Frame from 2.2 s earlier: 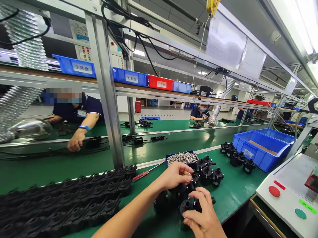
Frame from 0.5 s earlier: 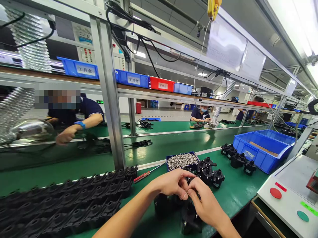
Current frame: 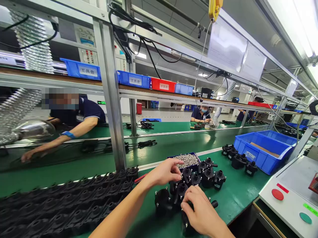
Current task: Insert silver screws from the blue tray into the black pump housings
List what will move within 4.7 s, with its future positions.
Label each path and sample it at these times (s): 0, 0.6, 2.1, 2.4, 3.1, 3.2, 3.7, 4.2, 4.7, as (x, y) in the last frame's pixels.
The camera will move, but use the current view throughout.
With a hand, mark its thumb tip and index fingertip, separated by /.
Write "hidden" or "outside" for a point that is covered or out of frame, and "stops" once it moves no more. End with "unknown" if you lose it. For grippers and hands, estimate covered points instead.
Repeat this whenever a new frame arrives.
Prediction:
black pump housing: (238, 162) (238, 162) (238, 162) (238, 161) (237, 160) (236, 164) (232, 189) (199, 212) (198, 213)
black pump housing: (251, 169) (251, 169) (251, 169) (251, 169) (249, 167) (248, 170) (238, 199) hidden hidden
left hand: (182, 179)/(185, 164) (176, 173)/(179, 158) (176, 171)/(175, 158) (175, 169)/(174, 156) unknown
right hand: (186, 204)/(185, 208) (183, 218)/(180, 207) unknown

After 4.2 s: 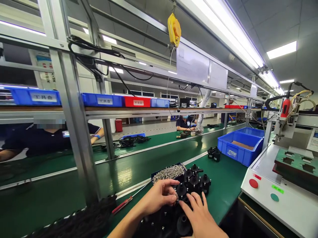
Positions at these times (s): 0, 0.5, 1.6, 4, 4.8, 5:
left hand: (178, 201)/(181, 185) (184, 212)/(186, 191) (181, 210)/(183, 207) (157, 185)/(162, 179) (162, 170)/(161, 172) (166, 175)/(165, 178)
right hand: outside/(180, 201) (185, 206)/(177, 205) (193, 212)/(188, 214) unknown

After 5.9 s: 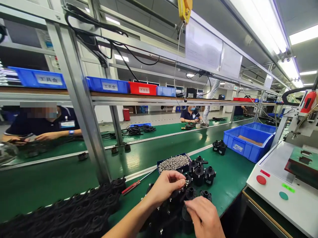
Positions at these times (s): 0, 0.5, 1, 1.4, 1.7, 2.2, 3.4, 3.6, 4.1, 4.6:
black pump housing: (188, 212) (187, 216) (184, 219) (184, 220) (183, 219) (182, 218) (188, 211) stops
right hand: (191, 208)/(185, 206) (188, 212)/(181, 216) (184, 215)/(177, 219) (186, 214)/(177, 214) (184, 213)/(181, 217) (190, 212)/(178, 212) (200, 183)/(193, 179) (199, 185)/(191, 179) (199, 187)/(191, 180) (200, 188)/(190, 177)

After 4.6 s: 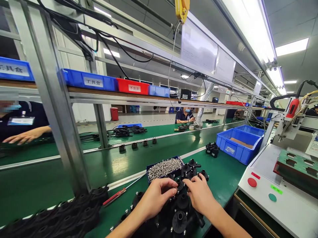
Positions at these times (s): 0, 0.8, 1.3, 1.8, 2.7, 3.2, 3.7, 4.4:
bunch of silver screws: (176, 188) (176, 188) (177, 190) (178, 190) (170, 182) (169, 182) (176, 193) hidden
left hand: (178, 190)/(178, 191) (179, 188)/(177, 187) (179, 189)/(178, 188) (181, 193)/(179, 190) (172, 185)/(175, 179) (167, 187)/(174, 178) (174, 200)/(182, 189) (175, 205)/(187, 188)
right hand: (192, 194)/(183, 183) (194, 201)/(188, 183) (195, 202)/(187, 184) (194, 206)/(183, 189) (182, 190)/(180, 193) (177, 192)/(177, 190) (188, 185)/(181, 183) (198, 194)/(188, 182)

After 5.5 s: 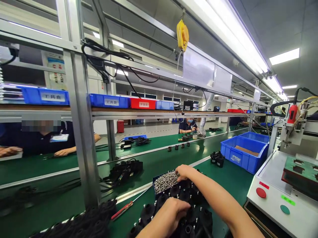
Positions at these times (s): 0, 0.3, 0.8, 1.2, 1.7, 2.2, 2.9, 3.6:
bunch of silver screws: hidden (175, 175) (173, 165) (178, 188) (188, 194) (187, 200) (195, 216) (211, 212)
left hand: (184, 216)/(189, 219) (175, 183)/(174, 179) (165, 176)/(166, 174) (183, 193)/(185, 186) (188, 198)/(187, 191) (192, 201)/(191, 195) (200, 217)/(198, 203) (209, 220)/(214, 201)
right hand: (175, 178)/(177, 175) (175, 175)/(177, 173) (172, 166)/(173, 165) (181, 189)/(175, 188) (218, 205)/(213, 205) (215, 201)/(213, 196) (215, 212)/(209, 200) (216, 213)/(213, 219)

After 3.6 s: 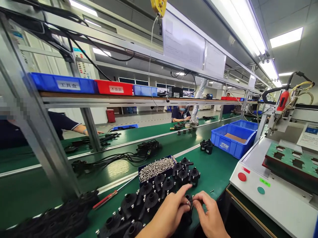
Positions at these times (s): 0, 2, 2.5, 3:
black pump housing: (209, 147) (209, 147) (209, 176) (201, 189)
right hand: (195, 201)/(192, 206) (206, 142)/(208, 142) (207, 169)/(206, 171) (211, 182)/(209, 182)

